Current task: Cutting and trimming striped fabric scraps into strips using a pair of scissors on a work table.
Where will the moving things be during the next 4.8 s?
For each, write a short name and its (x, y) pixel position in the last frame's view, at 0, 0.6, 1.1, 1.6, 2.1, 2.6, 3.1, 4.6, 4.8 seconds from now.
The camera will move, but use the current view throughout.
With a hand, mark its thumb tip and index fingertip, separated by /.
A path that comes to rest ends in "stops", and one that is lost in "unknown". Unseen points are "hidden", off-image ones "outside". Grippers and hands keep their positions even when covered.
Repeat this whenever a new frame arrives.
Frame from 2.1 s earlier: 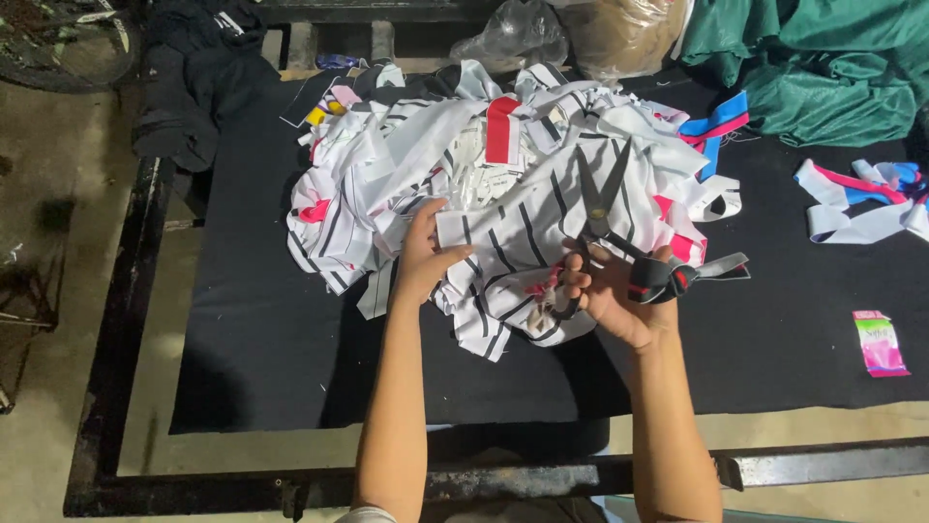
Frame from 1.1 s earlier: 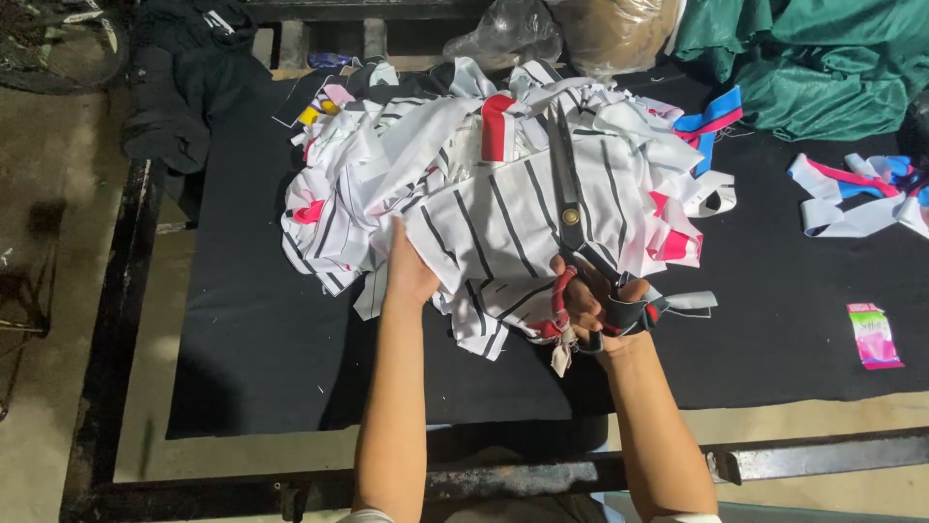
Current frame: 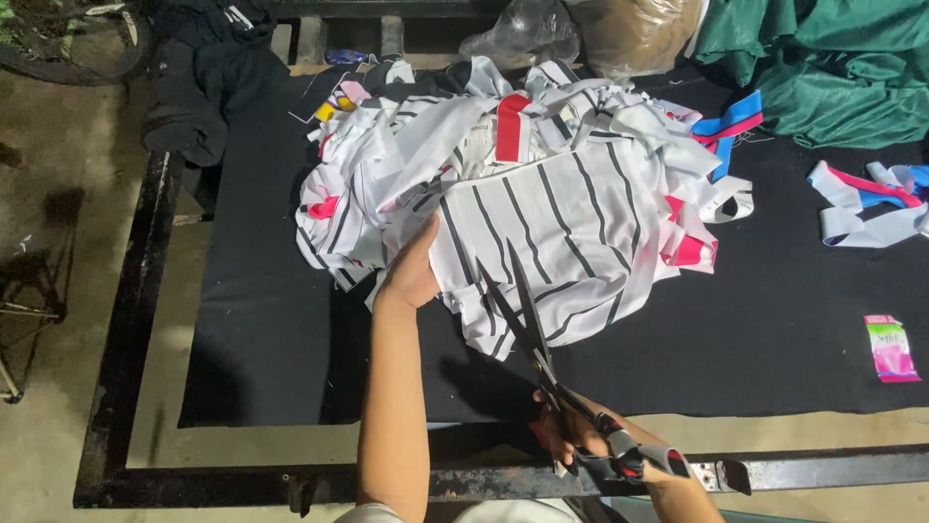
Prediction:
large tailor's scissors: (547, 370) (528, 342) (519, 306) (513, 297) (510, 297) (509, 295) (513, 294) (673, 249) (673, 255)
left hand: (436, 214)/(456, 194) (445, 213)/(460, 182) (448, 216)/(466, 212) (457, 201)/(467, 199) (452, 195)/(466, 201) (451, 200)/(464, 205) (455, 201)/(467, 205) (443, 211)/(460, 208) (460, 239)/(463, 221)
right hand: (619, 442)/(528, 398) (559, 411)/(519, 369) (522, 358)/(517, 363) (520, 338)/(519, 356) (524, 345)/(521, 359) (518, 342)/(516, 351) (518, 345)/(515, 349) (662, 303)/(683, 288) (654, 310)/(687, 286)

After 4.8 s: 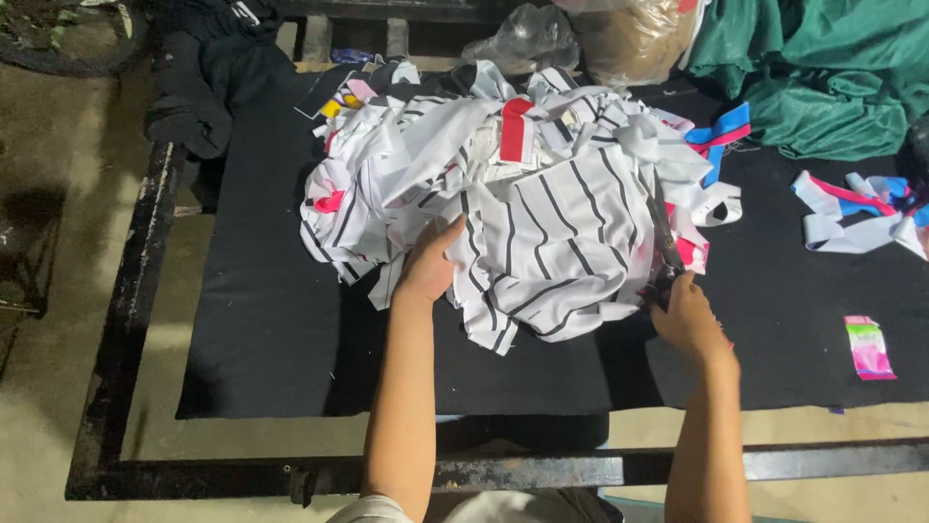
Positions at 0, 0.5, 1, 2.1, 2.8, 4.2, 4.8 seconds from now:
large tailor's scissors: (669, 251) (676, 283) (676, 283) (662, 251) (676, 263) (548, 310) (526, 288)
white fabric panel with black stripes: (552, 247) (534, 301) (552, 269) (546, 261) (547, 259) (551, 252) (562, 257)
left hand: (466, 233)/(469, 215) (560, 332)/(577, 306) (475, 214)/(476, 213) (451, 207)/(450, 208) (446, 208)/(448, 203) (425, 193)/(440, 211) (446, 202)/(449, 211)
right hand: (650, 306)/(680, 283) (581, 307)/(570, 258) (637, 236)/(638, 217) (646, 308)/(668, 283) (672, 299)/(674, 284) (587, 370)/(547, 353) (538, 359)/(517, 306)

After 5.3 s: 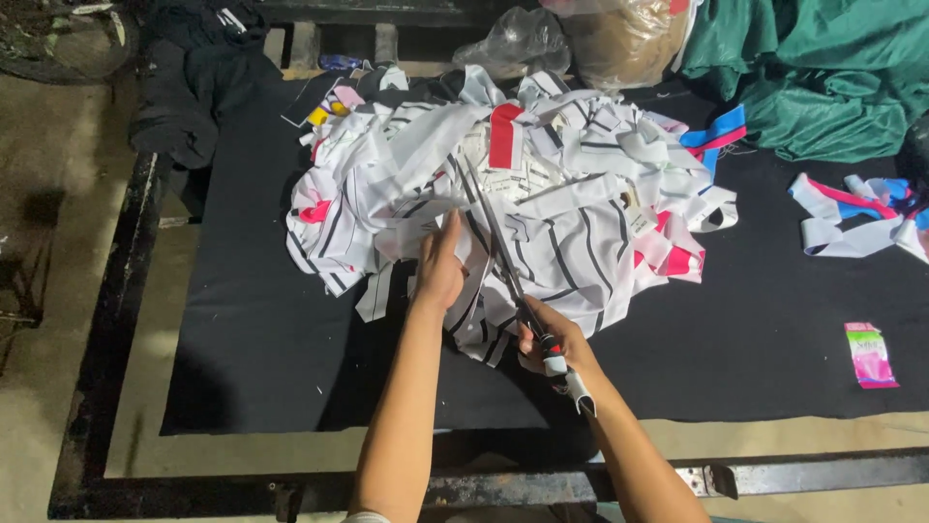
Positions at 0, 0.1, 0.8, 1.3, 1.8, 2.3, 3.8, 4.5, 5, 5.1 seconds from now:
large tailor's scissors: (512, 282) (511, 275) (511, 274) (508, 273) (504, 275) (513, 276) (590, 250) stops
white fabric panel with black stripes: (556, 266) (554, 261) (554, 263) (549, 266) (551, 265) (555, 266) (532, 319) stops
long white strip with one black stripe: hidden hidden hidden hidden hidden hidden (522, 278) (598, 246) (532, 277) (540, 280)
left hand: (448, 213)/(463, 235) (451, 213)/(465, 235) (461, 212)/(475, 232) (460, 204)/(477, 228) (456, 215)/(471, 235) (449, 213)/(462, 239) (530, 287)/(543, 263) (451, 296)/(450, 305) (529, 273)/(520, 284) (535, 281)/(524, 296)
right hand: (511, 345)/(508, 300) (514, 338)/(510, 300) (519, 324)/(512, 326) (514, 327)/(512, 337) (508, 328)/(508, 339) (518, 331)/(519, 305) (535, 282)/(523, 276) (745, 208)/(740, 200) (538, 299)/(532, 263) (553, 291)/(544, 273)

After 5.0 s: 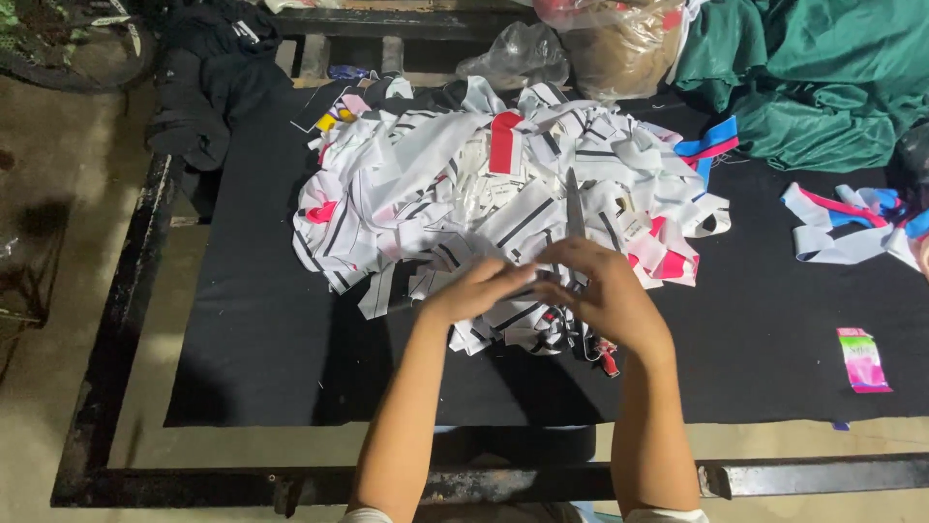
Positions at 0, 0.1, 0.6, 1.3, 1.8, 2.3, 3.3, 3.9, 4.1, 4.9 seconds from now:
white fabric panel with black stripes: (525, 312) (525, 312) (525, 312) (525, 312) (525, 312) (525, 312) (525, 312) (525, 312) (525, 312) (548, 263)
long white strip with one black stripe: (530, 273) (538, 276) (576, 254) (610, 229) (562, 255) (643, 269) (540, 39) (485, 133) (497, 131) (472, 138)
left hand: (527, 269)/(519, 282) (532, 276)/(523, 292) (522, 284)/(511, 287) (461, 234)/(463, 222) (529, 285)/(529, 237) (535, 318)/(522, 310) (395, 106)/(394, 94) (469, 238)/(471, 231) (493, 252)/(477, 230) (500, 274)/(497, 243)
right hand: (535, 291)/(530, 257) (549, 285)/(541, 267) (634, 241)/(619, 236) (758, 221)/(754, 220) (616, 223)/(602, 248) (786, 221)/(777, 237) outside (584, 169)/(585, 154) (632, 146)/(640, 117) (574, 285)/(597, 273)

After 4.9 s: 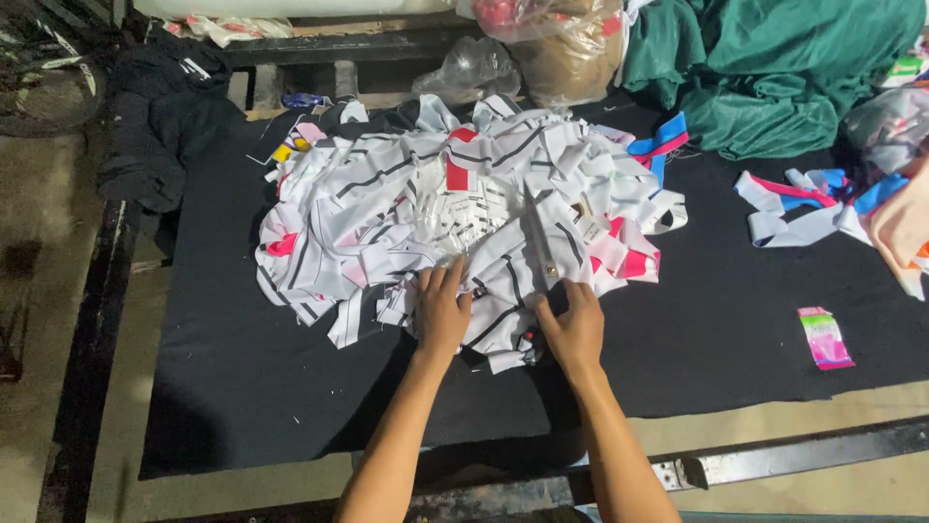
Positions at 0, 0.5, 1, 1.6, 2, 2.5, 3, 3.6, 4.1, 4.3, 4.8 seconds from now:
white fabric panel with black stripes: (504, 285) (465, 304) (476, 324) (488, 305) (490, 318) (490, 300) (454, 256) (452, 255) (462, 275) (469, 272) (457, 280)
left hand: (468, 291)/(462, 262) (375, 274)/(379, 265) (466, 315)/(461, 303) (392, 287)/(432, 278) (439, 291)/(433, 278) (377, 287)/(400, 252) (386, 210)/(338, 182) (389, 305)/(372, 311) (441, 375)/(447, 339) (439, 369)/(444, 320) (423, 341)/(436, 317)
right hand: (541, 297)/(564, 282) (567, 295)/(586, 278) (493, 332)/(490, 320) (570, 290)/(551, 277) (545, 301)/(548, 287) (623, 208)/(613, 182) (551, 145)/(581, 118) (506, 361)/(515, 355) (564, 319)/(558, 317) (567, 325)/(552, 285) (526, 369)/(518, 345)

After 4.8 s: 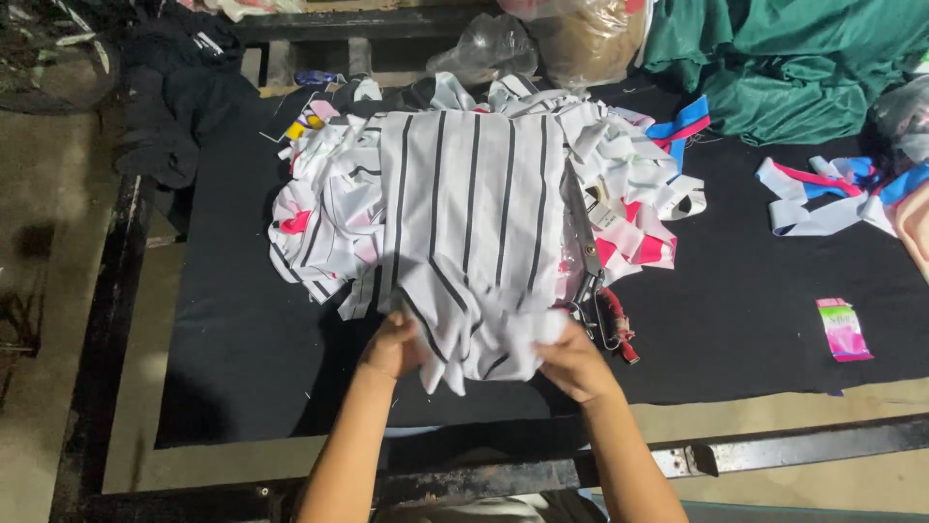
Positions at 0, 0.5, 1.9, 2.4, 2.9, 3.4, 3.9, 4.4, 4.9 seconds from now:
white fabric panel with black stripes: (472, 254) (483, 269) (476, 199) (488, 195) (486, 230) outside (506, 147) (516, 185) (512, 179)
left hand: (436, 315)/(449, 293) (449, 342)/(456, 320) (437, 253)/(418, 271) (469, 255)/(466, 258) (464, 353)/(471, 307) (439, 21)/(447, 7) (442, 205)/(445, 206) (468, 257)/(464, 263) (468, 259)/(463, 263)
right hand: (538, 347)/(530, 323) (572, 313)/(567, 308) (577, 252)/(580, 221) (614, 242)/(629, 231) (607, 303)/(604, 288) outside (623, 184)/(624, 176) (630, 237)/(641, 227) (634, 243)/(648, 230)

